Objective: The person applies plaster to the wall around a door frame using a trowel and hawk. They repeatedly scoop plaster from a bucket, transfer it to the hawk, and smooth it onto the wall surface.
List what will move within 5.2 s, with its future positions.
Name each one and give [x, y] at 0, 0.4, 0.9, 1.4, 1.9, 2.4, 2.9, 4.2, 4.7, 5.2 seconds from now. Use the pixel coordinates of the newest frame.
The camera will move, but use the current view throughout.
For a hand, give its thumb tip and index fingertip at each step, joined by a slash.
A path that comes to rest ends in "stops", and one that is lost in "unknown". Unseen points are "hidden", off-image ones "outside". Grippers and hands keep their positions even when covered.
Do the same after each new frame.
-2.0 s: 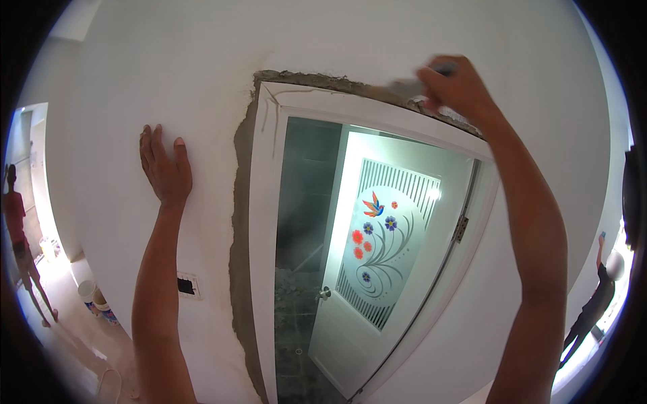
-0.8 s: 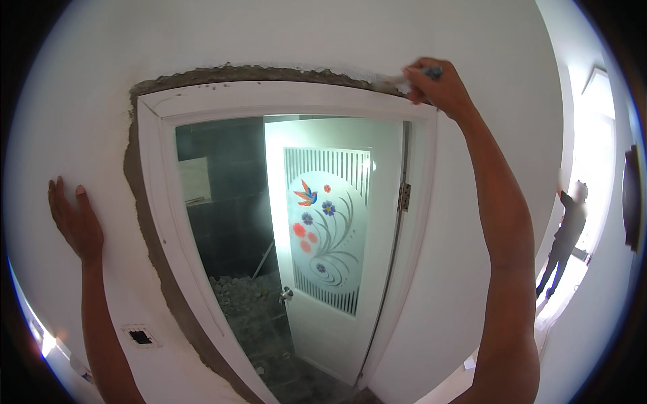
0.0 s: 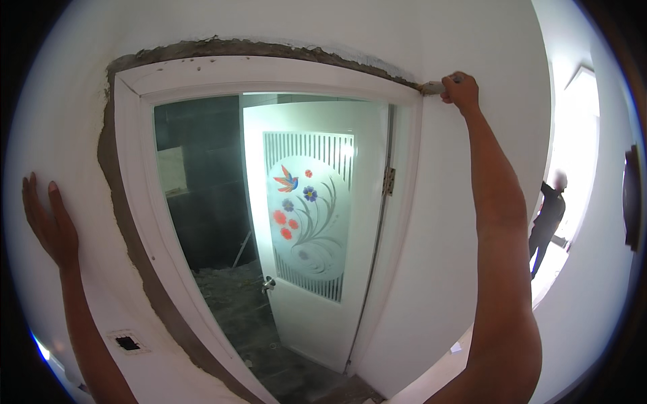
small paintbrush: [435, 88] [426, 79] [421, 80] [390, 60] [409, 71] [104, 29] [116, 33] outside hidden hidden
right hand: [441, 77]/[442, 81] [429, 76]/[435, 82] [422, 70]/[425, 71] [410, 52]/[404, 56] [403, 65]/[405, 69] [99, 16]/[114, 11] [118, 3]/[149, 3] outside outside outside

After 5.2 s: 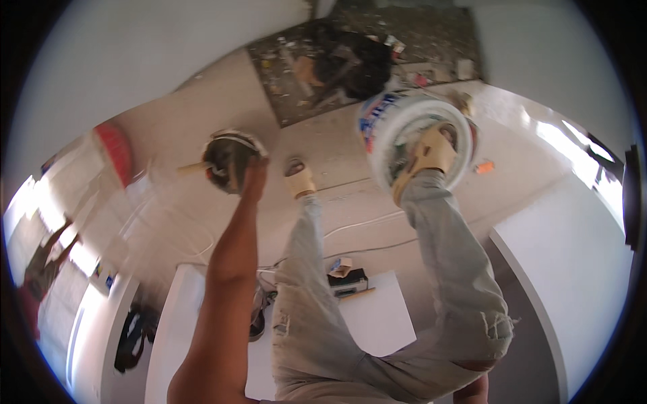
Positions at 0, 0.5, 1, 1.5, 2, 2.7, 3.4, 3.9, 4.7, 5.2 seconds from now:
small orange plaster bucket: [234, 163] [249, 162] [537, 268] [503, 186] [526, 200] stops
wooden-handled masonry trowel: [208, 166] [211, 158] [417, 156] [478, 160] [465, 155] [502, 202] [471, 184] [464, 186] [484, 199] [518, 230]
rectangular plastering hawk: [238, 165] [245, 160] [422, 218] [447, 172] [468, 183] [437, 189] [366, 183] [370, 174] [405, 150] [525, 202]
left hand: [266, 159]/[267, 159] [225, 162]/[227, 170] [427, 263]/[380, 278] [434, 245]/[417, 234] [465, 173]/[462, 153] [427, 196]/[424, 183] [354, 196]/[351, 172] [352, 169]/[361, 150] [393, 154]/[401, 144] [521, 194]/[522, 185]
right hand: [453, 293]/[444, 289] [468, 331]/[449, 318] [487, 327]/[465, 312] [508, 292]/[511, 284] [486, 173]/[485, 161] [495, 250]/[499, 238] [475, 215]/[476, 213] [467, 213]/[466, 219] [485, 259]/[482, 246] [481, 249]/[509, 236]

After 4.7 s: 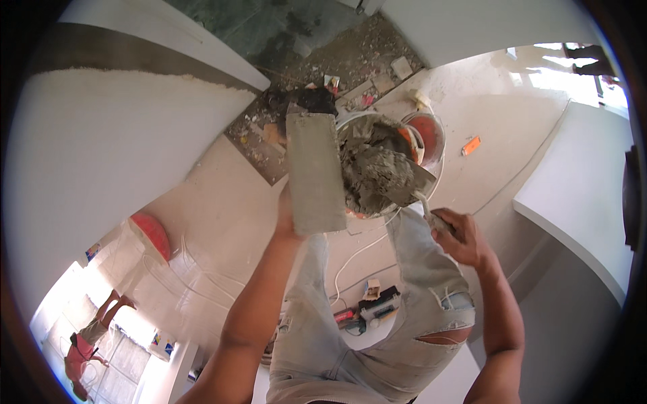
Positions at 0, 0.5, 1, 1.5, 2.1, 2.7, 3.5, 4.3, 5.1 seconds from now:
small orange plaster bucket: [372, 164] [372, 164] [372, 164] [372, 164] [372, 164] [372, 164] [274, 244] [228, 212] [213, 234]
wooden-handled masonry trowel: [402, 180] [446, 190] [430, 210] [466, 188] [451, 164] [412, 183] [298, 193] [236, 199] hidden
rectangular plastering hawk: [315, 173] [420, 163] [408, 185] [361, 157] [337, 151] [298, 152] [198, 288] [213, 315] hidden
left hand: [304, 180]/[314, 169] [399, 160]/[414, 149] [384, 182]/[408, 171] [318, 169]/[353, 146] [305, 146]/[335, 137] [258, 154]/[294, 128] [190, 294]/[197, 283] [205, 318]/[211, 302] unknown
right hand: [434, 233]/[433, 222] [422, 225]/[437, 202] [418, 230]/[429, 211] [435, 234]/[446, 216] [442, 236]/[437, 227] [416, 213]/[426, 192] [327, 267]/[337, 258] [238, 227]/[250, 220] unknown

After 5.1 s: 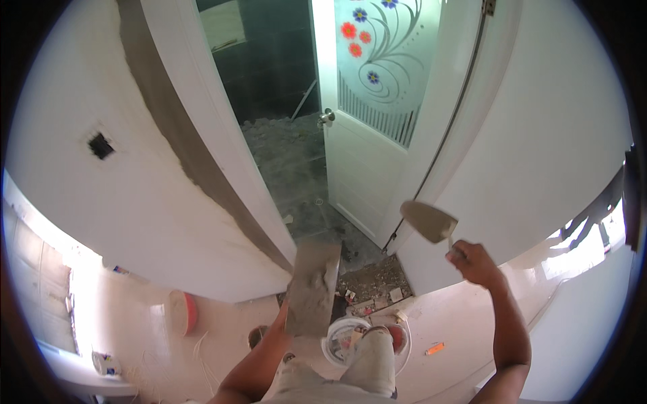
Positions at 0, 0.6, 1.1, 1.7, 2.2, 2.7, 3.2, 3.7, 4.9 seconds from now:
wooden-handled masonry trowel: [432, 222] [420, 99] outside hidden hidden hidden hidden hidden hidden
rectangular plastering hawk: [313, 289] [357, 180] [317, 137] [267, 242] [281, 239] [271, 249] [281, 246] [300, 246] [277, 231]
left hand: [294, 279]/[312, 273] [328, 161]/[354, 142] [274, 142]/[313, 121] [247, 254]/[261, 231] [263, 255]/[277, 235] [255, 260]/[270, 240] [259, 258]/[275, 239] [272, 253]/[290, 235] [257, 241]/[282, 222]
right hand: [447, 257]/[453, 257] [519, 135]/[528, 140] outside unknown

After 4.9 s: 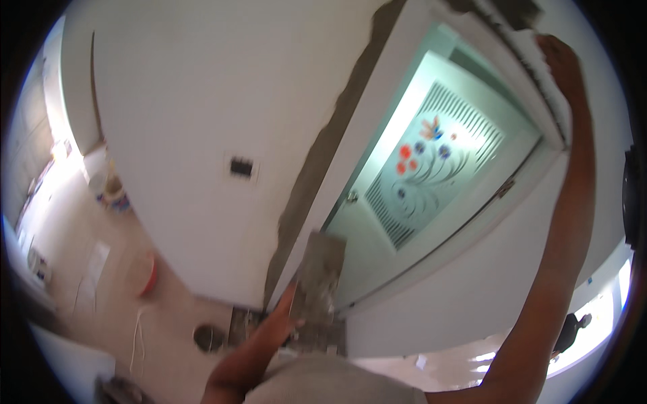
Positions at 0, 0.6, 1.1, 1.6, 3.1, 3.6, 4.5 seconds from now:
wooden-handled masonry trowel: [518, 13] [408, 213] [521, 56] [485, 8] [501, 20] [485, 3] [495, 3]
rectangular plastering hawk: [318, 276] [380, 236] [389, 217] [357, 250] [345, 267] [337, 272] [340, 280]
left hand: [305, 277]/[321, 271] [366, 219]/[379, 214] [383, 210]/[396, 203] [352, 248]/[363, 241] [336, 265]/[347, 258] [330, 270]/[339, 263] [333, 277]/[345, 271]
right hand: [533, 39]/[532, 36] [455, 241]/[459, 235] [540, 110]/[546, 105] [524, 32]/[527, 44] [535, 43]/[541, 51] [525, 31]/[527, 37] [525, 40]/[530, 42]

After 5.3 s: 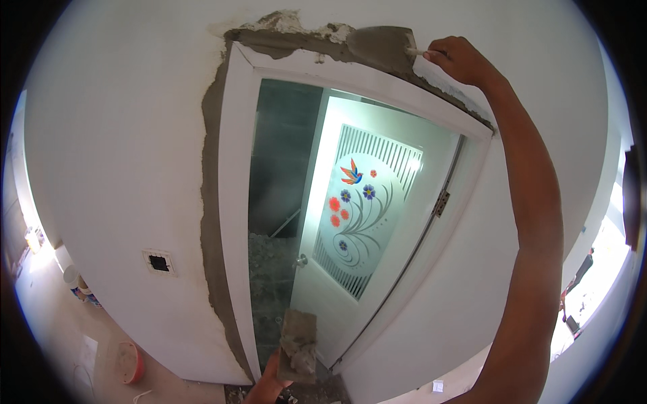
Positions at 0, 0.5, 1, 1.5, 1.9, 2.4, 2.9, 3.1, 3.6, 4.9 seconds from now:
wooden-handled masonry trowel: [386, 47] [386, 41] [379, 14] [350, 35] [383, 7] [358, 281] [395, 265] [414, 195] [423, 67] [438, 77]
rectangular plastering hawk: [298, 346] [299, 350] [306, 352] [305, 352] [295, 352] [309, 305] [357, 285] [361, 277] [329, 311] [317, 327]
left hand: [288, 344]/[299, 337] [294, 351]/[300, 342] [300, 353]/[307, 345] [299, 353]/[307, 347] [293, 371]/[293, 349] [300, 297]/[313, 289] [343, 278]/[355, 269] [344, 270]/[358, 263] [317, 303]/[330, 297] [309, 325]/[317, 316]
right hand: [426, 53]/[436, 55] [430, 55]/[438, 60] [419, 32]/[429, 36] [398, 44]/[409, 50] [419, 25]/[428, 29] [408, 304]/[416, 297] [430, 288]/[436, 281] [451, 226]/[459, 218] [462, 83]/[466, 85] [470, 90]/[475, 93]

